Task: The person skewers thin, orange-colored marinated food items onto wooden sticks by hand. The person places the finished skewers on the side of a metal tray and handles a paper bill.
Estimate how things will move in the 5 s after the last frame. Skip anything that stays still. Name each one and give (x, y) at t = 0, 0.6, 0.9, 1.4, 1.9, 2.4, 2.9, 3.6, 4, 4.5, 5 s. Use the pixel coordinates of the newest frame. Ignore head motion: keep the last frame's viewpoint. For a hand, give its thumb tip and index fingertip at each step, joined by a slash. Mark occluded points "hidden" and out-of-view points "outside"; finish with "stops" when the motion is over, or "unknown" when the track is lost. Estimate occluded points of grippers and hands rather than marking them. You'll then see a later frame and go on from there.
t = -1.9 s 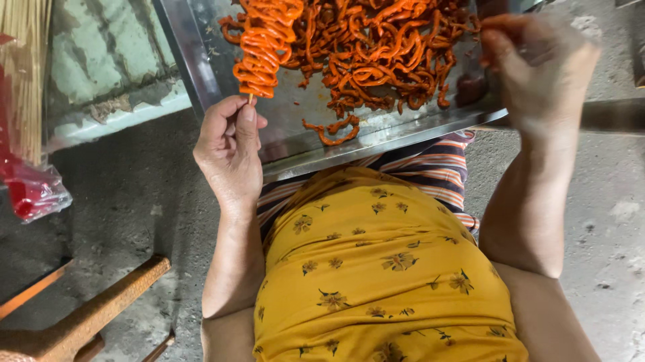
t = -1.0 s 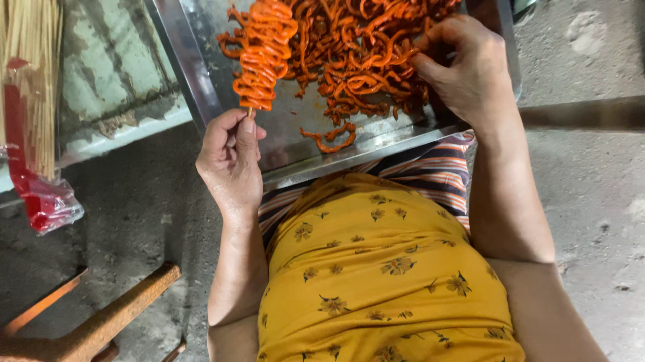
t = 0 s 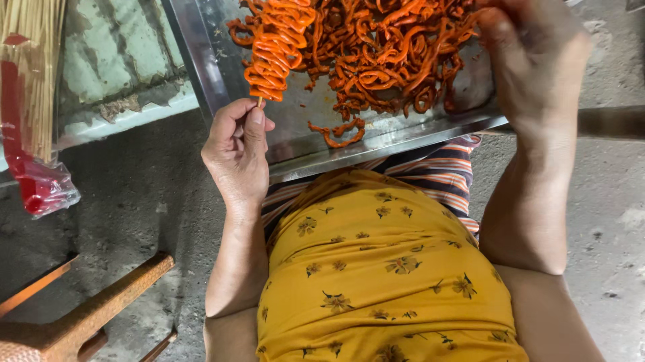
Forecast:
wooden skewer with coiled orange food: (276, 44) (275, 45) (277, 46) (323, 73) (361, 95) (358, 98) (361, 100) (354, 95) (362, 100) stops
strand of orange marinated food: hidden (412, 78) (420, 80) (420, 61) (425, 53) (424, 54) (418, 54) (430, 50) (431, 53) (432, 54) (424, 53)
left hand: (259, 111)/(258, 105) (258, 110)/(257, 104) (259, 114)/(258, 107) (286, 128)/(280, 117) (312, 142)/(308, 131) (303, 142)/(301, 132) (310, 148)/(306, 136) (304, 141)/(298, 131) (310, 146)/(306, 135) stops
right hand: (473, 26)/(484, 15) (418, 85)/(416, 68) (429, 71)/(433, 60) (444, 49)/(436, 35) (453, 42)/(446, 28) (446, 50)/(444, 32) (432, 68)/(441, 33) (460, 45)/(466, 33) (457, 43)/(452, 34) (457, 42)/(452, 31) (450, 45)/(431, 28)

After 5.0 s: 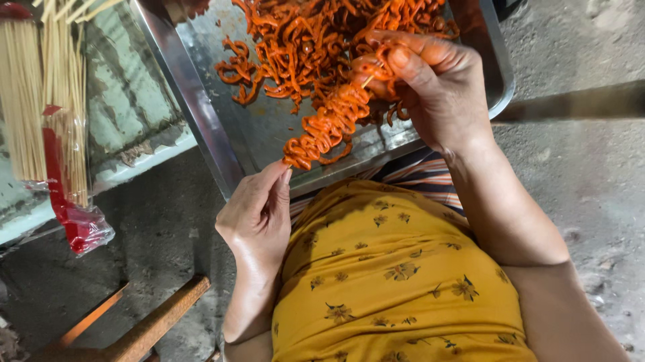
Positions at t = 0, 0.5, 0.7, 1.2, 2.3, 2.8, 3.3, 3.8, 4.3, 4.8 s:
right hand: (404, 57)/(386, 42) (404, 57)/(403, 50) (404, 62)/(405, 50) (408, 66)/(409, 56) (420, 65)/(422, 52) (413, 58)/(401, 50) (411, 65)/(414, 51) (413, 53)/(403, 46) (408, 62)/(407, 48) (407, 72)/(408, 55)

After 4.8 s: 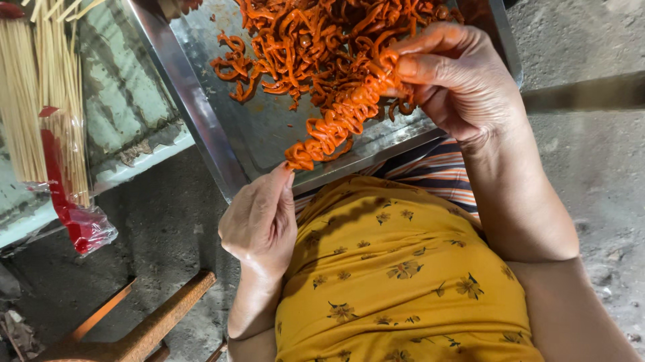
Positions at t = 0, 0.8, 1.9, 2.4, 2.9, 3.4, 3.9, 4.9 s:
strand of orange marinated food: (383, 65) (376, 71) (369, 62) (369, 69) (371, 73) (369, 69) (372, 69) (376, 60)
right hand: (410, 68)/(411, 49) (404, 50)/(395, 38) (404, 63)/(409, 47) (396, 72)/(395, 56) (405, 54)/(390, 37) (405, 59)/(393, 47) (400, 72)/(399, 54) (412, 50)/(402, 41)

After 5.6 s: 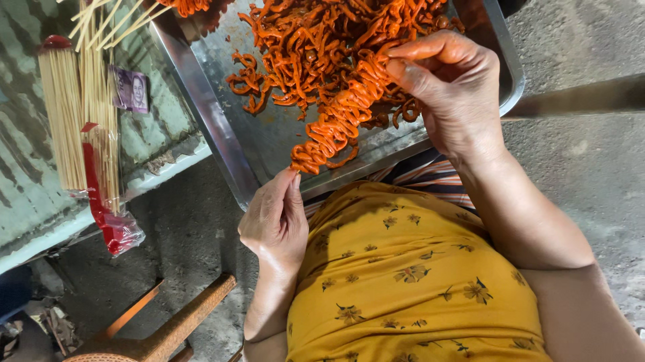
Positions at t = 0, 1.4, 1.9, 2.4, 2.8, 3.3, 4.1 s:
wooden skewer with coiled orange food: (343, 113) (354, 101) (361, 75) (362, 81) (255, 40) outside outside
left hand: (296, 174)/(287, 170) (300, 166)/(296, 158) (297, 164)/(290, 156) (296, 167)/(290, 160) (204, 125)/(204, 117) (114, 18)/(112, 11) (165, 57)/(154, 42)
right hand: (396, 71)/(406, 55) (393, 65)/(393, 38) (348, 114)/(346, 78) (361, 87)/(360, 60) (367, 133)/(361, 106) (371, 143)/(363, 126) (372, 118)/(370, 100)

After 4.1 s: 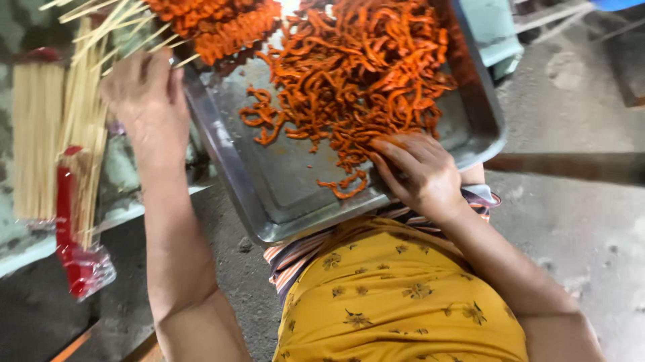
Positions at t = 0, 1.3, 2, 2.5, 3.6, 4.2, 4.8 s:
purple paper bill: (118, 106) (118, 106) (118, 106) (118, 106) (118, 106) (118, 106) (139, 128)
pile of orange marinated food strands: (358, 78) (349, 72) (316, 98) (314, 96) (279, 112) stops
left hand: (176, 80)/(170, 65) (197, 135)/(177, 118) (177, 117)/(161, 103) (121, 126)/(95, 113) (78, 114)/(77, 115) (103, 109)/(95, 105) (134, 139)/(127, 137)
right hand: (376, 157)/(378, 141) (275, 96)/(243, 42) (365, 136)/(339, 114) (334, 115)/(314, 69) (365, 131)/(348, 99) (353, 146)/(337, 121) (347, 159)/(334, 130)

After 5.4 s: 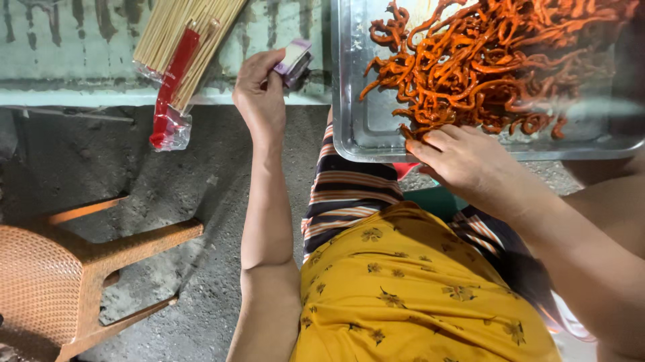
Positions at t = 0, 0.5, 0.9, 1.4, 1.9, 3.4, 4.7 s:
purple paper bill: (293, 63) (295, 63) (314, 57) hidden hidden hidden hidden
rectangular metal tray: (492, 42) (487, 42) (479, 44) (471, 42) (480, 49) stops
left hand: (274, 70)/(280, 51) (287, 71)/(286, 58) (312, 55)/(305, 35) (320, 47)/(322, 33) (239, 15)/(237, 5) outside outside
right hand: (432, 168)/(410, 142) (433, 163)/(418, 147) (435, 164)/(414, 144) (412, 160)/(395, 142) (450, 144)/(456, 107) (517, 121)/(525, 96) (515, 130)/(514, 112)

